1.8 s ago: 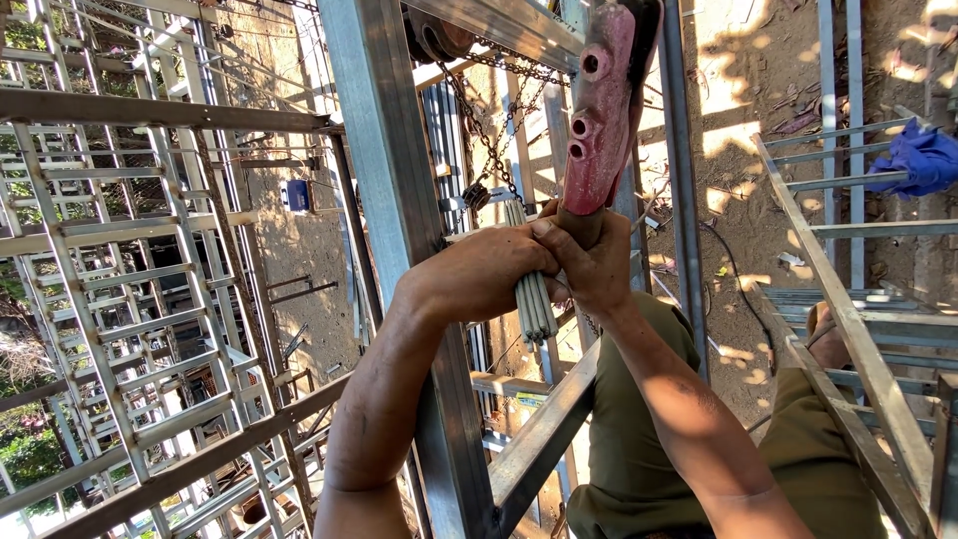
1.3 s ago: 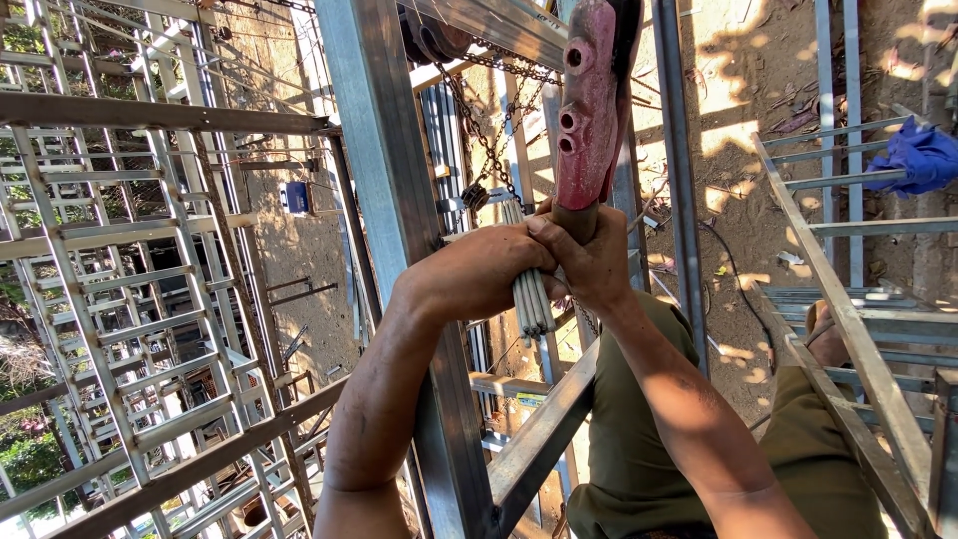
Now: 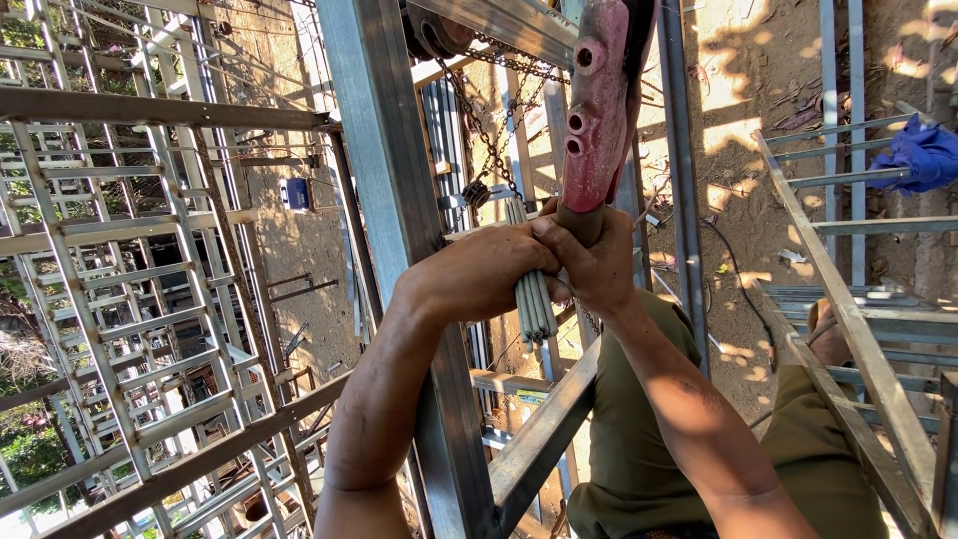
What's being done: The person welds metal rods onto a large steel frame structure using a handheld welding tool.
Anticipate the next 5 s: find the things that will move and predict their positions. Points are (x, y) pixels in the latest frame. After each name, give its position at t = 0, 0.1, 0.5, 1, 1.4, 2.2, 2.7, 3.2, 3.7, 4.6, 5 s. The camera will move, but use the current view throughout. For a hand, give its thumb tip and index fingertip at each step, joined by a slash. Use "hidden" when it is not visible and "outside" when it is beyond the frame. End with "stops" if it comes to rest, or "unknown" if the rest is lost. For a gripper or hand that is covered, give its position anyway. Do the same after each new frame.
left hand: (532, 290)/(564, 292) (534, 291)/(562, 291) (538, 292)/(564, 292) (539, 289)/(567, 291) (538, 293)/(558, 291) (550, 294)/(558, 291) (545, 289)/(557, 288) (559, 296)/(559, 289) (552, 291)/(558, 285) stops

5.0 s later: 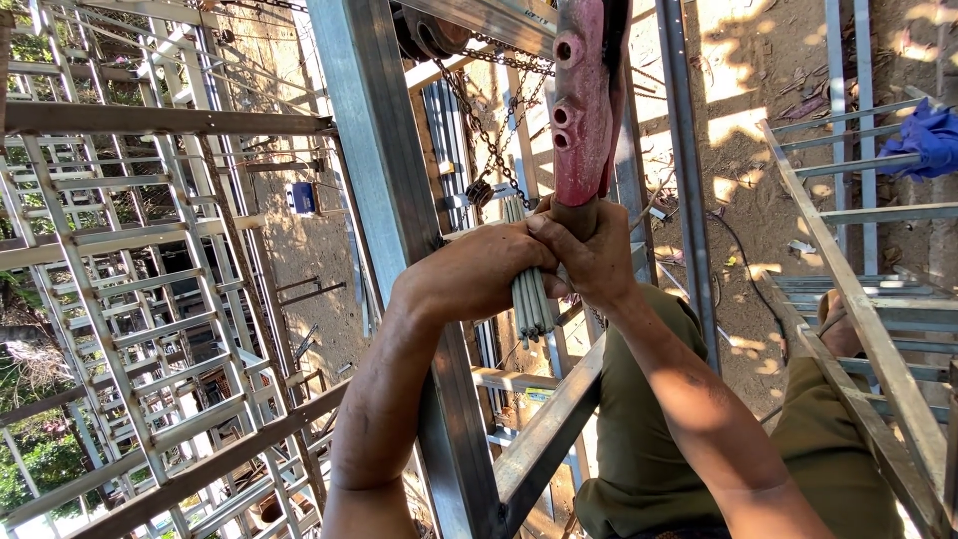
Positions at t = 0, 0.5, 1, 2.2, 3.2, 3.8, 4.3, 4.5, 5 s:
red welding electrode holder: (584, 114) (591, 117) (580, 114) (585, 116) (579, 115) (579, 117) (691, 120) outside outside
bundle of grey welding rods: (527, 279) (527, 279) (527, 278) (526, 278) (527, 279) (527, 279) (530, 280) (541, 282) (499, 300)
left hand: (547, 291)/(555, 284) (553, 294)/(556, 286) (555, 293)/(552, 286) (555, 293)/(553, 288) (545, 292)/(550, 289) (552, 294)/(555, 290) (568, 303)/(575, 296) (539, 286)/(567, 294) (565, 304)/(567, 293)
right hand: (532, 215)/(534, 217) (531, 212)/(536, 212) (529, 213)/(535, 213) (530, 215)/(532, 215) (529, 217)/(533, 216) (534, 212)/(535, 212) (614, 208)/(613, 220) (836, 159)/(868, 157) (940, 210)/outside

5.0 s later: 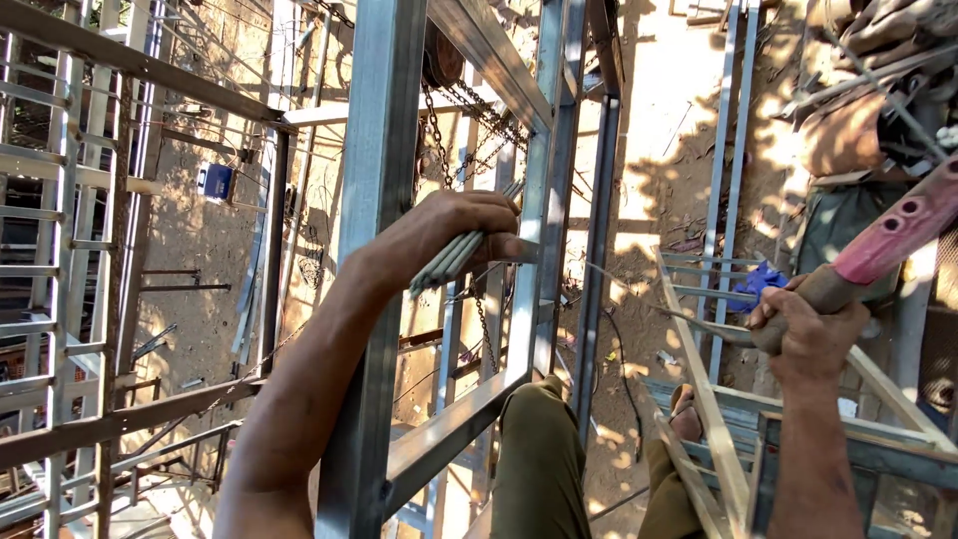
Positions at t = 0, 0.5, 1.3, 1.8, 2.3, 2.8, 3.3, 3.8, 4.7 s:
red welding electrode holder: (883, 243) (826, 256) (828, 226) (780, 242) (758, 283) (798, 267) (830, 243) (798, 260) (794, 253)
bundle of grey welding rods: (461, 246) (263, 530) outside outside (284, 530) (287, 511) (291, 492) (288, 508) (266, 501)
left hand: (516, 259)/(517, 256) outside (316, 495)/(335, 497) (322, 495)/(343, 494) (315, 489)/(311, 533) (371, 453)/(361, 491) (324, 457)/(318, 499) (311, 488)/(316, 492) (311, 459)/(331, 475)
right hand: (765, 285)/(782, 299) (734, 322)/(742, 342) (718, 292)/(736, 304) (698, 302)/(715, 302) (689, 316)/(716, 303) (718, 299)/(750, 287) (727, 295)/(754, 280) (713, 314)/(732, 289) (701, 320)/(715, 322)

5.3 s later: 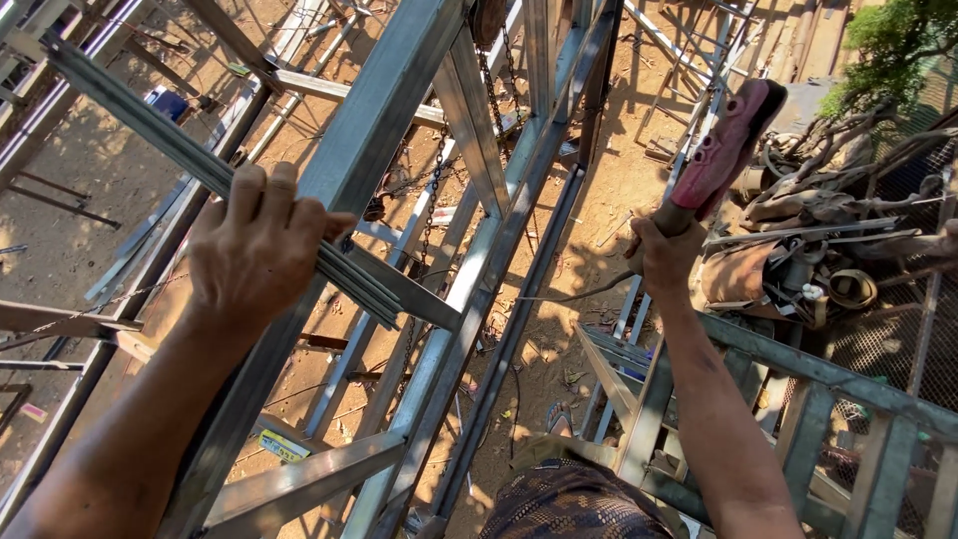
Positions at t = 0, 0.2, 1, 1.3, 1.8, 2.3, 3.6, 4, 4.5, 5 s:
red welding electrode holder: (714, 160) (682, 177) (615, 221) (600, 256) (559, 226) (569, 234) (563, 200) (552, 193) (556, 190) (560, 190)
bundle of grey welding rods: (232, 187) (389, 214) (474, 313) (466, 324) (453, 290) (462, 317) (481, 303) stops
left hand: (362, 222)/(308, 204) (439, 268)/(420, 261) (456, 293)/(489, 325) (453, 306)/(477, 330) (438, 285)/(462, 300) (450, 313)/(477, 318) (469, 303)/(479, 302) (455, 294)/(468, 298) (451, 295)/(473, 302) (463, 301)/(487, 306)
right hand: (635, 220)/(642, 232) (600, 226)/(606, 241) (536, 268)/(530, 280) (515, 296)/(525, 267) (485, 268)/(484, 253) (497, 271)/(497, 259) (501, 249)/(496, 265) (496, 244)/(493, 258) (496, 242)/(493, 248) (513, 253)/(499, 238)

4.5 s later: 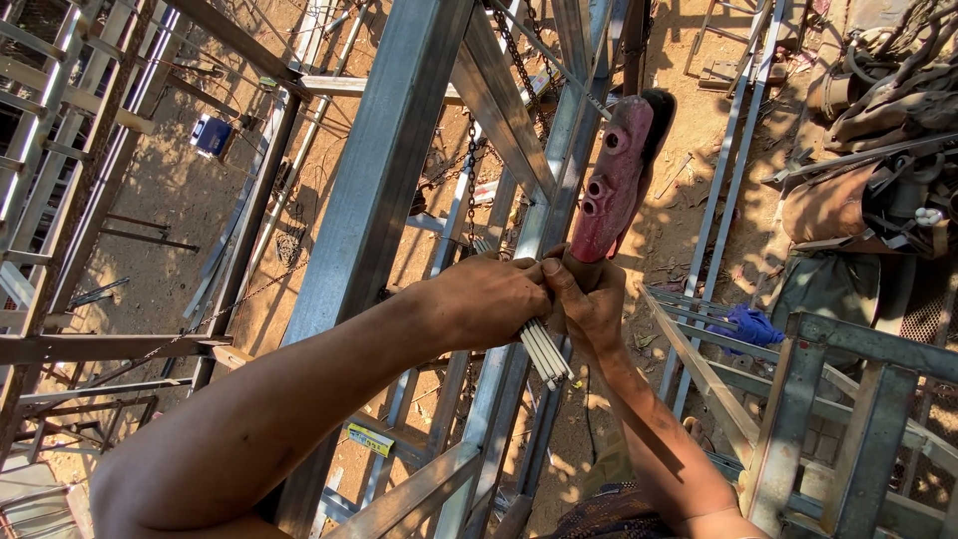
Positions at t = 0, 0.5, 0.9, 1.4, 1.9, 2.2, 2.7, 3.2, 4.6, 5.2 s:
left hand: (503, 320)/(528, 324) (518, 335)/(546, 335) (519, 329)/(545, 325) (516, 331)/(540, 325) (516, 330)/(545, 326) (514, 331)/(544, 328) (517, 329)/(545, 329) (512, 327)/(539, 327) (506, 327)/(538, 326) (513, 329)/(540, 331)
right hand: (547, 259)/(544, 265) (570, 273)/(550, 253) (562, 273)/(543, 258) stops

